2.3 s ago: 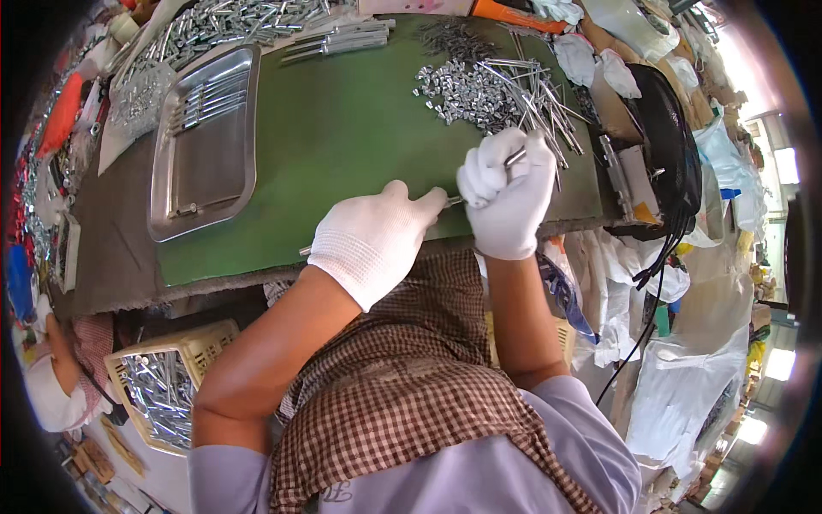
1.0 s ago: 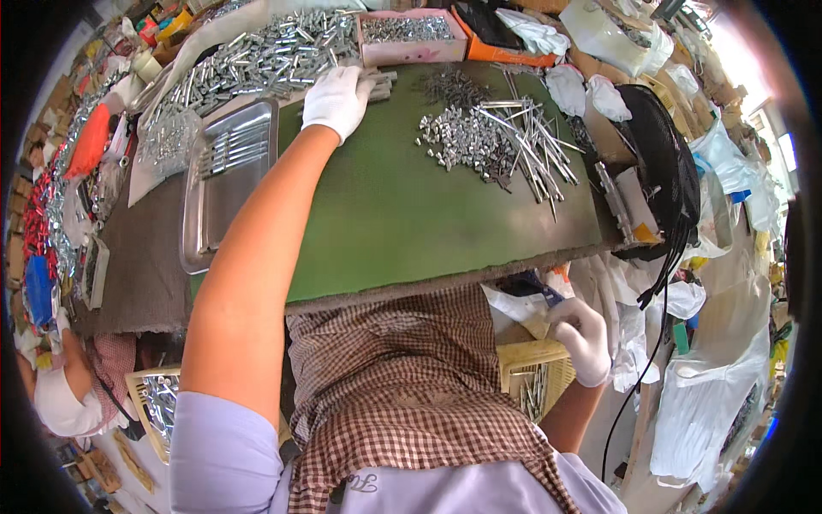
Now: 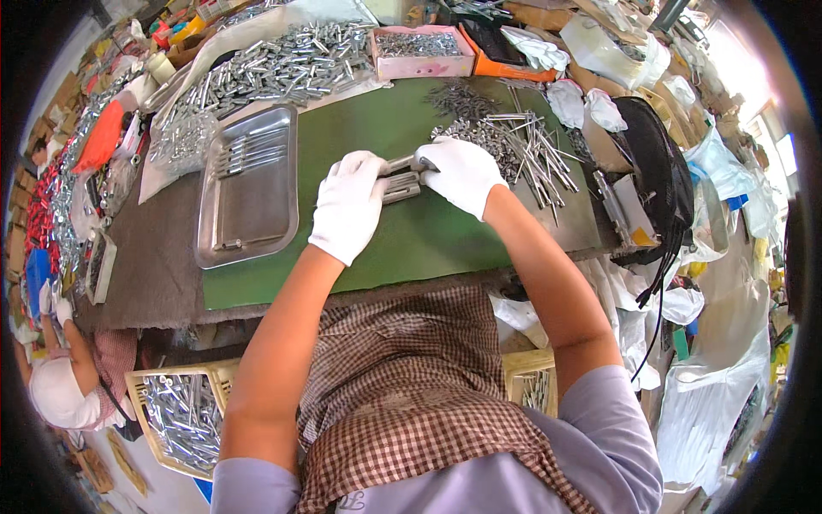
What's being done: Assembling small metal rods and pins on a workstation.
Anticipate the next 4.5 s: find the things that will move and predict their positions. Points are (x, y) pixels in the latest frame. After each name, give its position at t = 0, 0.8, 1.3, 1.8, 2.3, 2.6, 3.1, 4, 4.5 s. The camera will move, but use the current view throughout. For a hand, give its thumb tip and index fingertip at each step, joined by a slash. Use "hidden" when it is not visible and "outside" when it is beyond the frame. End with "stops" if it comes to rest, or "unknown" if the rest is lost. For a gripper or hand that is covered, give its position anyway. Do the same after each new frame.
steel rod assembly with cylindrical sleeve: (383, 198) (401, 223) (442, 240) (430, 247) (424, 242) (414, 248) (413, 261) stops
small metal hand tool: (434, 167) (510, 212) (503, 238) (509, 237) (506, 233) (502, 222) (485, 164) (478, 168) (483, 245)
left hand: (383, 184)/(380, 166) (409, 230)/(409, 206) (445, 255)/(441, 230) (438, 257)/(457, 229) (439, 250)/(456, 230) (435, 251)/(447, 234) (440, 259)/(446, 248) stops
right hand: (424, 175)/(426, 167) (496, 214)/(482, 198) (494, 227)/(468, 227) (490, 234)/(483, 242) (479, 239)/(481, 229) (482, 228)/(481, 216) (485, 166)/(477, 156) (467, 173)/(474, 169) (470, 246)/(471, 238)

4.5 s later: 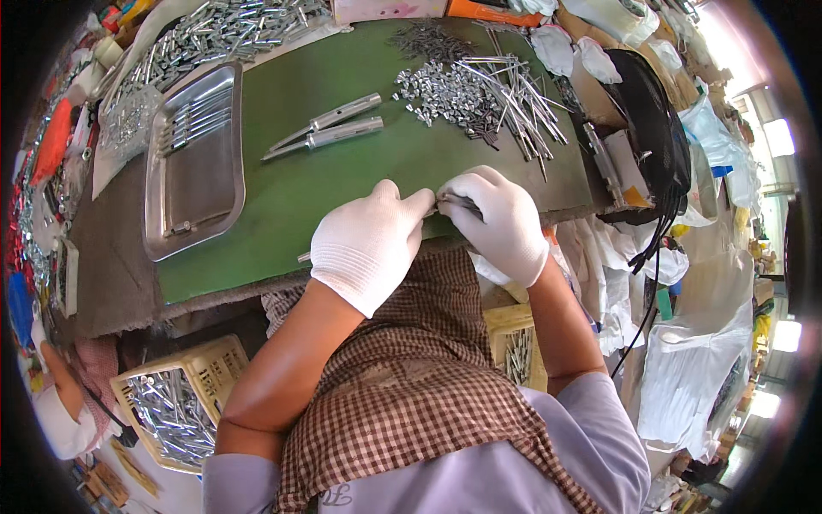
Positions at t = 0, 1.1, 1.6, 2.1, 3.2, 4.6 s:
steel rod assembly with cylindrical sleeve: (379, 229) (376, 234) (393, 217) (487, 238) hidden hidden
steel rod assembly with cylindrical sleeve: (327, 136) (327, 136) (327, 136) (327, 136) (386, 221) (377, 227)
small metal hand tool: (464, 204) (493, 170) (485, 179) (531, 248) (480, 202) (476, 178)
left hand: (410, 222)/(418, 205) (413, 227)/(428, 206) (426, 212)/(414, 201) (484, 240)/(484, 179) (395, 232)/(417, 204) (407, 221)/(419, 206)
right hand: (448, 206)/(449, 197) (514, 140)/(481, 174) (501, 138)/(478, 179) (522, 247)/(529, 226) (458, 204)/(448, 212) (458, 177)/(451, 163)

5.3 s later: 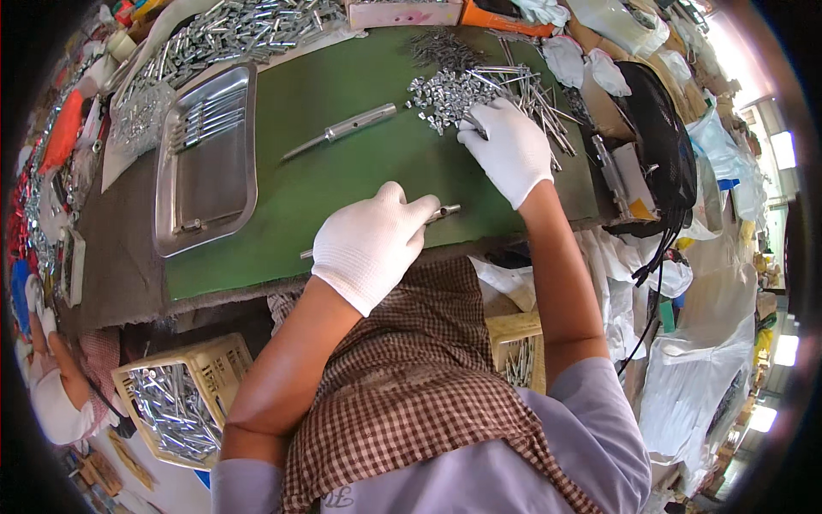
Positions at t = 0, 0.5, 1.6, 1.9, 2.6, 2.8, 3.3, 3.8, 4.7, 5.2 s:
small metal hand tool: (475, 126) (460, 209) (488, 180) (488, 194) (471, 215) (472, 199) (496, 169) (482, 186) (484, 173) (469, 214)
left hand: (414, 223)/(424, 211) (415, 226)/(422, 208) (414, 231)/(424, 209) (428, 229)/(419, 214) (417, 229)/(428, 199) (407, 230)/(426, 205) (411, 229)/(431, 205) (409, 229)/(421, 207) (418, 224)/(404, 216) (419, 220)/(414, 196)
right hand: (464, 133)/(472, 129) (453, 209)/(453, 202) (522, 147)/(490, 196) (510, 161)/(470, 207) (454, 214)/(450, 204) (452, 209)/(450, 201) (520, 134)/(476, 170) (495, 144)/(473, 202) (495, 137)/(473, 192) (446, 210)/(439, 201)

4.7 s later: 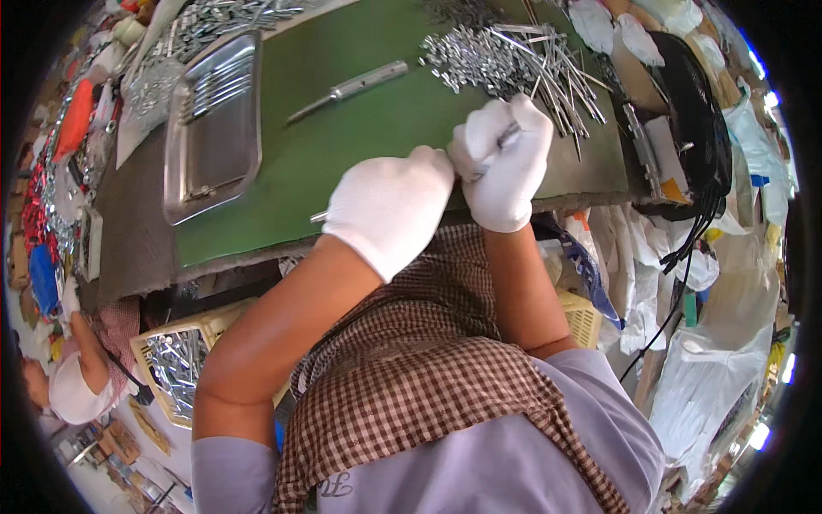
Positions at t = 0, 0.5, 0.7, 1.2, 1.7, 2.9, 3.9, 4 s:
small metal hand tool: (505, 136) (490, 181) (487, 175) (484, 174) (549, 177) (532, 172) (514, 162) (527, 150)
left hand: (434, 190)/(419, 181) (436, 185)/(432, 160) (427, 193)/(430, 168) (424, 191)/(433, 172) (420, 188)/(430, 157) (421, 202)/(425, 156) (423, 199)/(429, 185) (423, 199)/(428, 185)
right hand: (516, 99)/(492, 157) (464, 176)/(457, 165) (461, 176)/(457, 166) (467, 176)/(466, 162) (497, 170)/(493, 151) (486, 160)/(471, 138) (487, 152)/(486, 145) (499, 139)/(498, 132)

